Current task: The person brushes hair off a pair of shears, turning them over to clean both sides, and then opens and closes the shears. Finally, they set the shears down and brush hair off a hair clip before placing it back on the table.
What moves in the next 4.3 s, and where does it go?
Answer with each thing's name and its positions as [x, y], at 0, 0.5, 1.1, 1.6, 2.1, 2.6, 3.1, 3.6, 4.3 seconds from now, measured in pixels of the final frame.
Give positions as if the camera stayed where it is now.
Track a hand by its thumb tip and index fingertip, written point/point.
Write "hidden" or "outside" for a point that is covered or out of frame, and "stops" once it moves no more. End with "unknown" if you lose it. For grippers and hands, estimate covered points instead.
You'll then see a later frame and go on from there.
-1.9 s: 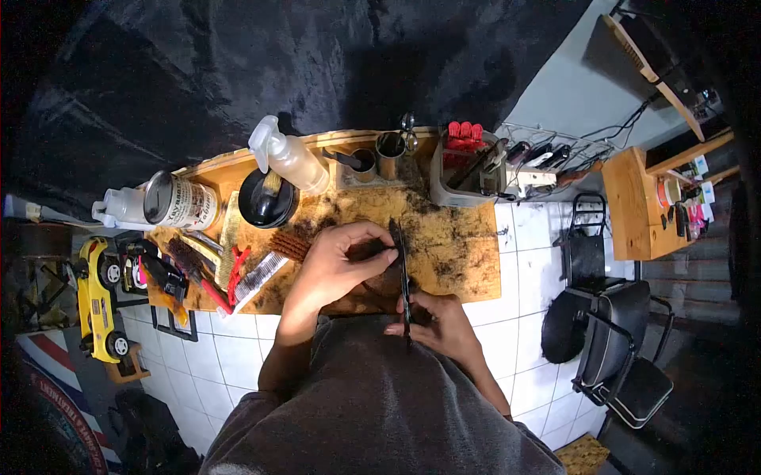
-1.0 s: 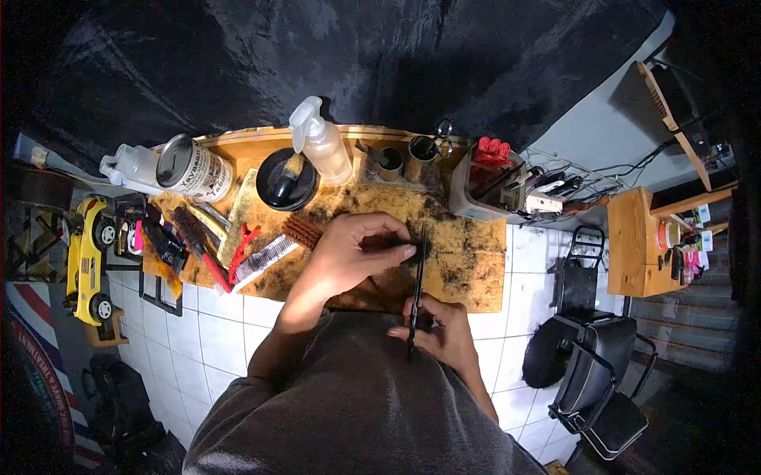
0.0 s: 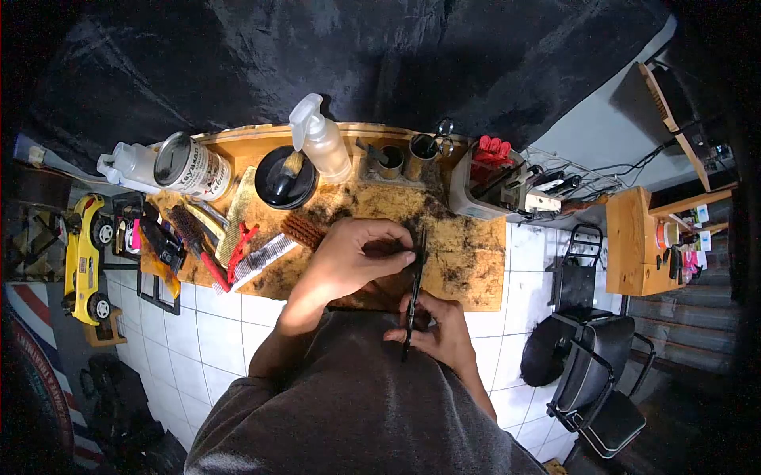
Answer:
left hand: [410, 259]/[406, 248] [404, 240]/[401, 230] [411, 262]/[410, 248] [414, 256]/[412, 242] [416, 252]/[414, 240] [415, 269]/[415, 253] [407, 240]/[406, 228] [426, 264]/[421, 251] [411, 257]/[408, 246]

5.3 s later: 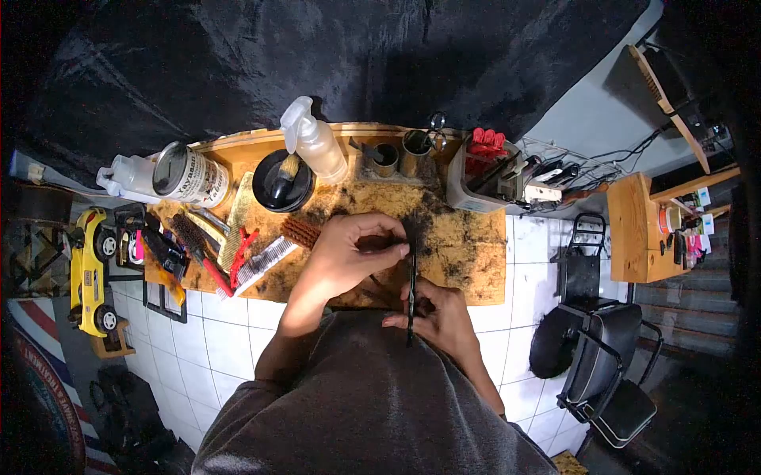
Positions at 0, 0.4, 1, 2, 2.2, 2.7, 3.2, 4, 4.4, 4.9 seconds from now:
left hand: [403, 251]/[400, 238] [402, 239]/[397, 222] [405, 243]/[403, 230] [407, 242]/[407, 231] [409, 244]/[407, 230] [406, 233]/[409, 221] [409, 247]/[412, 224] [413, 244]/[403, 228] [414, 262]/[412, 251] [410, 242]/[410, 225]

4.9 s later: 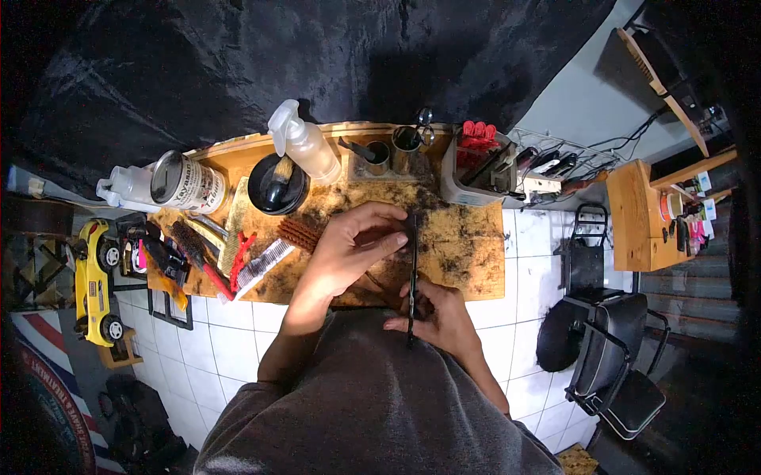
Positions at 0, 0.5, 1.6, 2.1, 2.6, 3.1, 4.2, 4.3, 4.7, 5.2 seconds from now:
black barber shears: [414, 278] [413, 280] [419, 278] [415, 278] [417, 279] [419, 277] [414, 277] [413, 280] [414, 277] [436, 279]
left hand: [403, 238]/[403, 221] [401, 247]/[401, 232] [398, 235]/[395, 225] [401, 241]/[401, 229] [407, 241]/[406, 228] [399, 232]/[398, 216] [401, 231]/[401, 214] [405, 233]/[404, 213] [405, 240]/[403, 220] [382, 232]/[379, 215]
right hand: [389, 325]/[409, 297] [386, 328]/[409, 298] [391, 319]/[413, 296] [390, 325]/[409, 300] [390, 335]/[402, 307] [391, 321]/[409, 304] [390, 325]/[409, 299] [388, 328]/[409, 300] [392, 321]/[412, 303] [413, 315]/[413, 302]

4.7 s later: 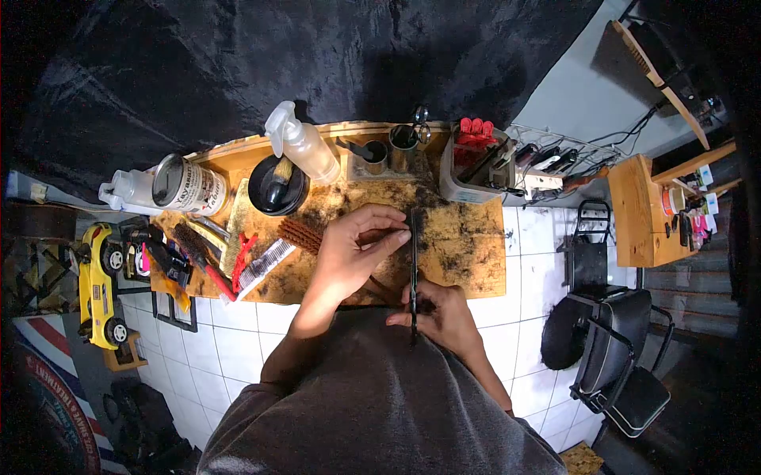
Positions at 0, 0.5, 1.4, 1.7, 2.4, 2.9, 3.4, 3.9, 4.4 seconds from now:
black barber shears: [414, 275] [435, 277] [345, 307] [299, 331] [265, 285] [276, 291] [283, 311] [299, 289] [298, 282]
wooden brush with brown bristles: [312, 241] [312, 241] [312, 241] [312, 241] [313, 268] [339, 296] [318, 280] [255, 325] [321, 304]
left hand: [404, 238]/[401, 218] [380, 230]/[377, 214] [336, 311]/[352, 312] [291, 326]/[299, 334] [261, 284]/[271, 292] [270, 297]/[289, 298] [270, 314]/[292, 314] [277, 311]/[299, 311] [296, 292]/[308, 285]
right hand: [393, 320]/[412, 302] [413, 313]/[413, 300] [344, 372]/[317, 344] [293, 387]/[286, 363] [340, 288]/[363, 267] [351, 328]/[391, 309] [346, 319]/[378, 308] [304, 353]/[324, 325] [301, 324]/[329, 304]

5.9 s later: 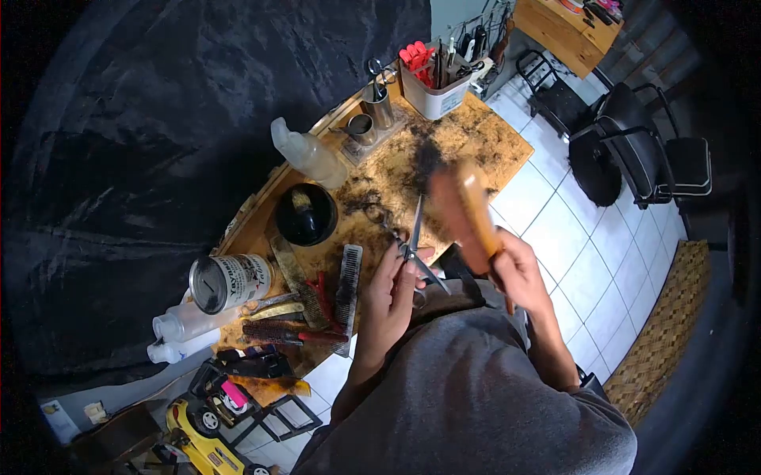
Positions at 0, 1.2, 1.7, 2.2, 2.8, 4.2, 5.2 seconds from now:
black barber shears: [409, 251] [366, 260] [375, 246] [387, 251] [400, 278] [365, 303] [354, 301]
wooden brush with brown bristles: [476, 226] [420, 269] [423, 289] [451, 277] [454, 242] [373, 309] [401, 230]
left hand: [412, 262]/[411, 233] [346, 273]/[359, 246] [318, 260]/[367, 237] [402, 290]/[399, 239] [416, 299]/[412, 241] [315, 282]/[361, 267] [349, 308]/[340, 269]
right hand: [488, 255]/[476, 245] [447, 287]/[453, 253] [449, 305]/[453, 278] [474, 287]/[465, 252] [478, 252]/[477, 223] [423, 297]/[423, 269] [445, 257]/[438, 230]

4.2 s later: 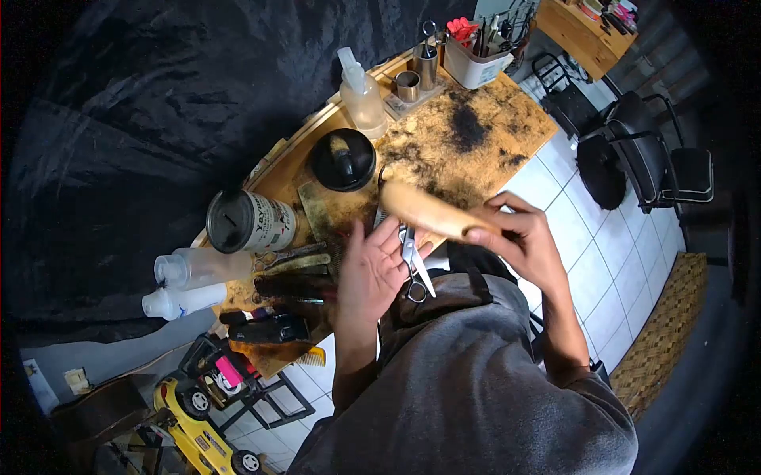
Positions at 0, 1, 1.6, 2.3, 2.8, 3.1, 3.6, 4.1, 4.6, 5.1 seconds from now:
black barber shears: [408, 247] [399, 240] [437, 223] [433, 210] [426, 211] [462, 222] [530, 135] [531, 108] [551, 71] [553, 32]
wooden brush with brown bristles: [447, 220] [459, 163] [461, 167] [472, 153] stops
left hand: [357, 219]/[403, 210] [396, 246]/[384, 208] [445, 244]/[435, 195] [412, 211]/[419, 196] [292, 203]/[373, 150] [316, 176]/[409, 139] [417, 109]/[482, 110] [533, 101]/[535, 100] [546, 61]/[547, 62] [529, 54]/[522, 51]
right hand: [479, 230]/[477, 204] [487, 206]/[482, 178] [471, 204]/[469, 180] [454, 246]/[444, 193] [449, 227]/[440, 195] [505, 273]/[446, 252] [578, 171]/[508, 173] [560, 140]/[528, 132] [569, 89]/[555, 66] [548, 38]/[537, 21]

